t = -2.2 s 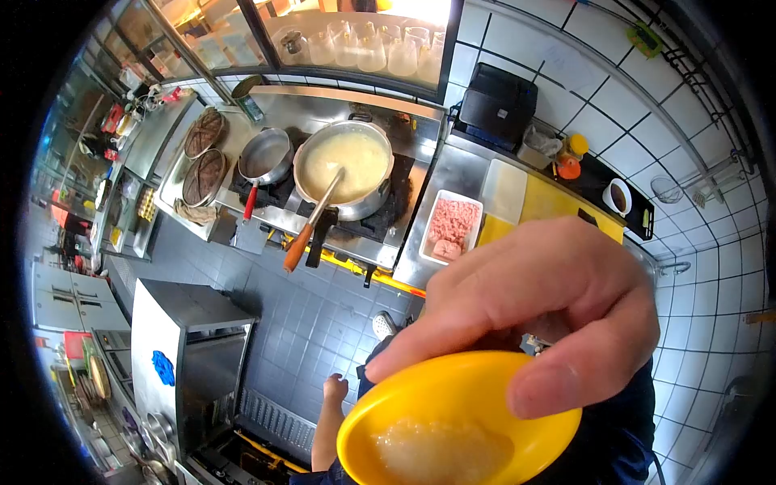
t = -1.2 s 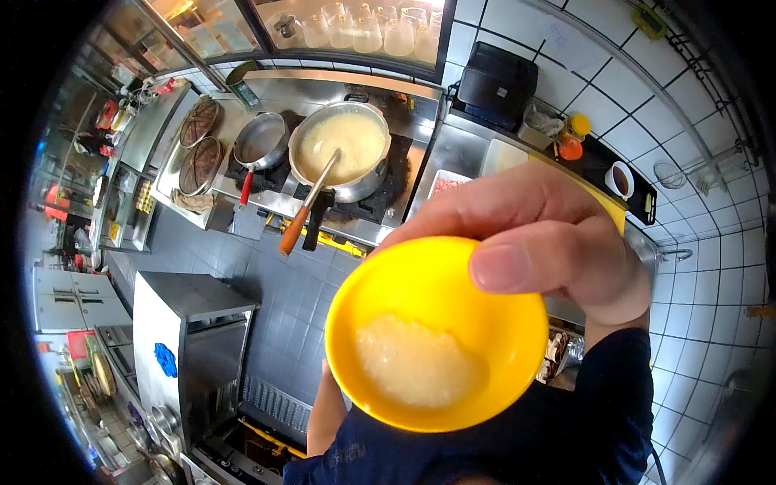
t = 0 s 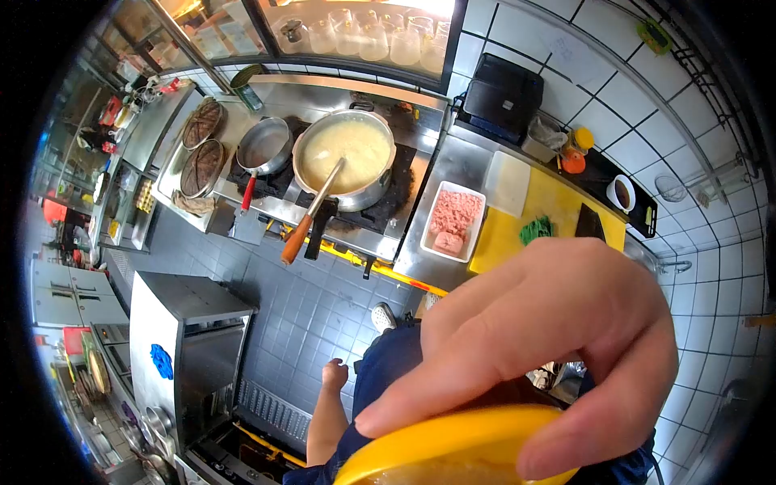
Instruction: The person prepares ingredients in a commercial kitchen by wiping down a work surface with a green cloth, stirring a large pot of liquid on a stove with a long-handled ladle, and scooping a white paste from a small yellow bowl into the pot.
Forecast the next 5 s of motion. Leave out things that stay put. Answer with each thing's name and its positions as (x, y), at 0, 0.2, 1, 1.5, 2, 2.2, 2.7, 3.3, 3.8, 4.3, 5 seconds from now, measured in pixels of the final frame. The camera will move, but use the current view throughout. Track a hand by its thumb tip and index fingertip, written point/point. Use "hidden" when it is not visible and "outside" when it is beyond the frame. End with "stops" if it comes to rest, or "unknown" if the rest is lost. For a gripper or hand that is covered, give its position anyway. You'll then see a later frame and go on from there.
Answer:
small yellow bowl: (455, 455) (457, 460) (440, 405) (433, 330) (436, 316) (436, 317) (446, 328) (450, 331) (445, 314) (446, 315) (454, 327)
right hand: (542, 460)/(382, 402) (539, 459)/(377, 405) (494, 343)/(376, 339) (487, 274)/(398, 265) (486, 260)/(401, 248) (491, 255)/(401, 249) (508, 285)/(419, 258) (519, 295)/(422, 263) (481, 263)/(423, 257) (485, 262)/(421, 254) (499, 277)/(428, 262)

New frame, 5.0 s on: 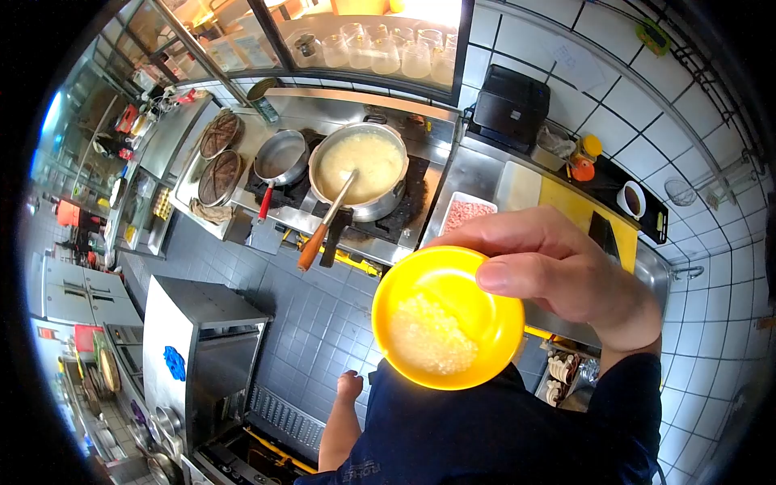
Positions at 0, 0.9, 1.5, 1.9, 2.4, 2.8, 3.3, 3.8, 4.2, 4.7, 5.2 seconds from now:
small yellow bowl: (447, 318) (446, 314) (447, 310) (446, 313) (466, 326) (482, 349) (507, 394) (509, 399) (501, 404) (520, 406) (541, 402)
right hand: (486, 269)/(425, 260) (486, 262)/(425, 254) (490, 264)/(427, 253) (492, 262)/(427, 254) (525, 284)/(433, 265) (544, 307)/(437, 282) (566, 374)/(437, 342) (590, 408)/(443, 363) (573, 405)/(431, 381) (586, 397)/(441, 371) (600, 397)/(454, 373)

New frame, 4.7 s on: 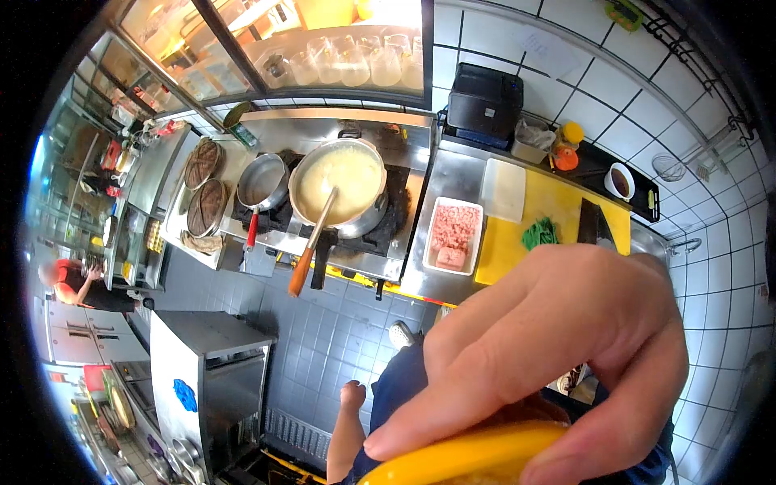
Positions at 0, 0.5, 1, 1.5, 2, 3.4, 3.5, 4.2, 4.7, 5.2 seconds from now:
small yellow bowl: (463, 460) (485, 457) (435, 301) (458, 256) (484, 244) (446, 196) (443, 193) (431, 190) (447, 194) (458, 198)
long metal ladle with wooden handle: (315, 235) (315, 235) (315, 235) (312, 238) (329, 230) (305, 234) (303, 232) (303, 228) (315, 208) (309, 214)
left hand: (361, 385)/(357, 383) (361, 387)/(358, 384) (337, 365)/(328, 363) (301, 274)/(285, 255) (326, 265)/(325, 257) (297, 294)/(290, 262) (293, 294)/(285, 262) (289, 300)/(288, 263) (284, 255)/(290, 234) (272, 243)/(278, 240)
right hand: (537, 450)/(388, 424) (552, 451)/(399, 428) (458, 255)/(421, 260) (481, 243)/(465, 238) (506, 232)/(491, 230) (469, 191)/(457, 186) (466, 191)/(454, 185) (453, 189)/(442, 181) (469, 194)/(459, 188) (480, 198)/(469, 193)

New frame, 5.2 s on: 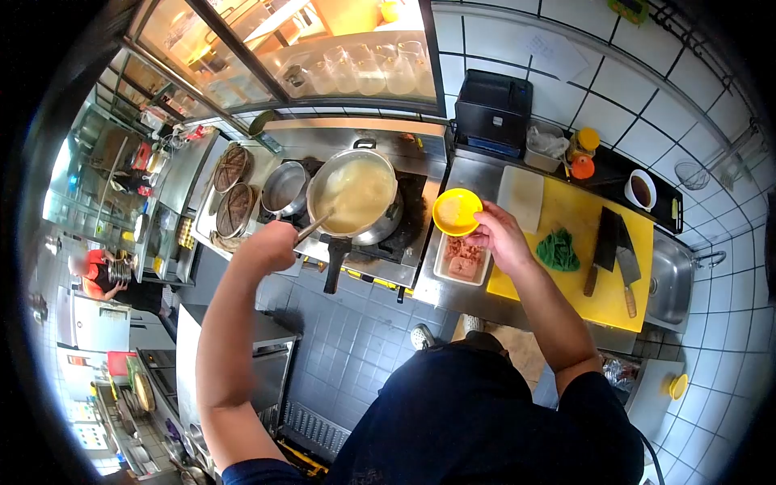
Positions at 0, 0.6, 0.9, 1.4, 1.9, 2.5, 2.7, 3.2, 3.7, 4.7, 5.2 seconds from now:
small yellow bowl: (457, 212) (452, 211) (442, 209) (439, 211) (436, 211) (437, 209) (444, 208) (471, 209) (477, 209) (447, 213) (450, 211)
long metal ladle with wooden handle: (308, 230) (317, 255) (308, 254) (290, 259) (287, 256) (298, 243) (312, 238) (327, 239) (337, 236) (314, 257) (296, 244)
left hand: (282, 253)/(288, 250) (294, 280)/(307, 267) (281, 294)/(292, 275) (270, 304)/(276, 281) (273, 308)/(274, 282) (281, 317)/(278, 279) (295, 305)/(299, 276) (318, 270)/(320, 264) (330, 260)/(337, 247) (291, 299)/(300, 279) (287, 310)/(284, 280)
right hand: (479, 213)/(469, 206) (475, 211)/(465, 204) (465, 208)/(454, 203) (460, 212)/(451, 206) (456, 213)/(449, 206) (457, 213)/(452, 204) (462, 212)/(457, 203) (489, 214)/(485, 206) (496, 216)/(490, 206) (466, 217)/(460, 210) (469, 217)/(462, 209)

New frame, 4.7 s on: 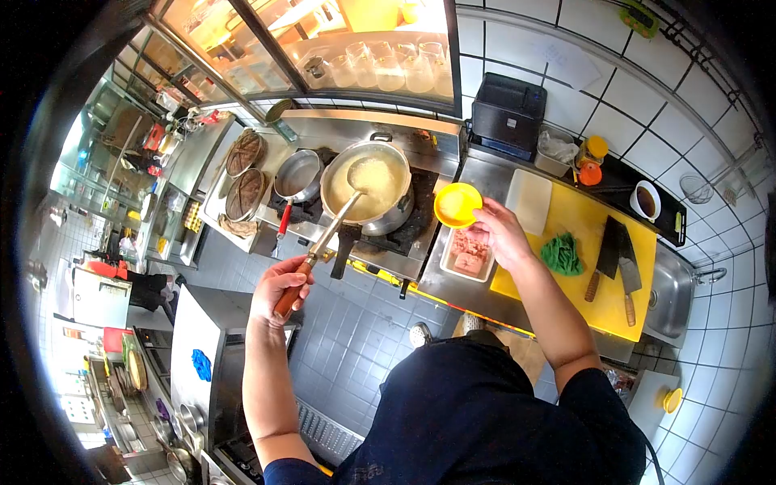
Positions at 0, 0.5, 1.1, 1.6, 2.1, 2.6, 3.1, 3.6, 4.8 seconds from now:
small yellow bowl: (458, 205) (461, 203) (462, 204) (463, 203) (464, 200) (440, 195) (395, 183) (396, 181) (503, 227)
long metal ladle with wooden handle: (326, 236) (311, 223) (329, 228) (350, 231) (351, 239) (326, 236) (317, 243) (337, 245) (345, 216)
left hand: (301, 275)/(310, 258) (296, 286)/(295, 257) (312, 298)/(314, 265) (336, 297)/(331, 264) (339, 290)/(337, 263) (307, 293)/(310, 268) (296, 338)/(289, 293) (310, 349)/(303, 308) (325, 262)/(332, 244)
right hand: (477, 210)/(471, 203) (480, 209)/(473, 202) (481, 209)/(476, 200) (481, 209)/(476, 201) (481, 208)/(477, 199) (455, 201)/(452, 194) (408, 188)/(403, 183) (407, 185)/(403, 179) (513, 238)/(511, 228)

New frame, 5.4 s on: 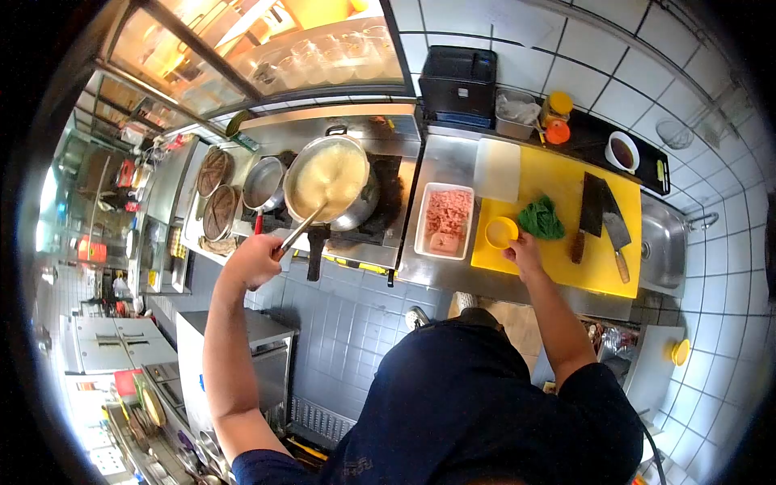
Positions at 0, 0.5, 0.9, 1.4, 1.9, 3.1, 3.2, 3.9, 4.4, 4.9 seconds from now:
long metal ladle with wooden handle: (298, 232) (298, 245) (288, 246) (294, 228) (304, 221) (303, 229) stops
left hand: (276, 263)/(278, 259) (275, 275)/(286, 263) (270, 294)/(276, 274) (278, 281)/(280, 266) (287, 256)/(288, 248) (292, 326)/(299, 325) (274, 304)/(283, 304) (256, 227)/(255, 225) (248, 229)/(249, 226) (246, 249)/(253, 248)
right hand: (510, 238)/(511, 232) (512, 235)/(516, 232) (521, 234)/(528, 230) (530, 261)/(538, 255) (529, 319)/(539, 313) (516, 341)/(517, 343) (515, 342)/(515, 344) (431, 380)/(436, 380) (436, 388)/(441, 388) (433, 398)/(436, 400)

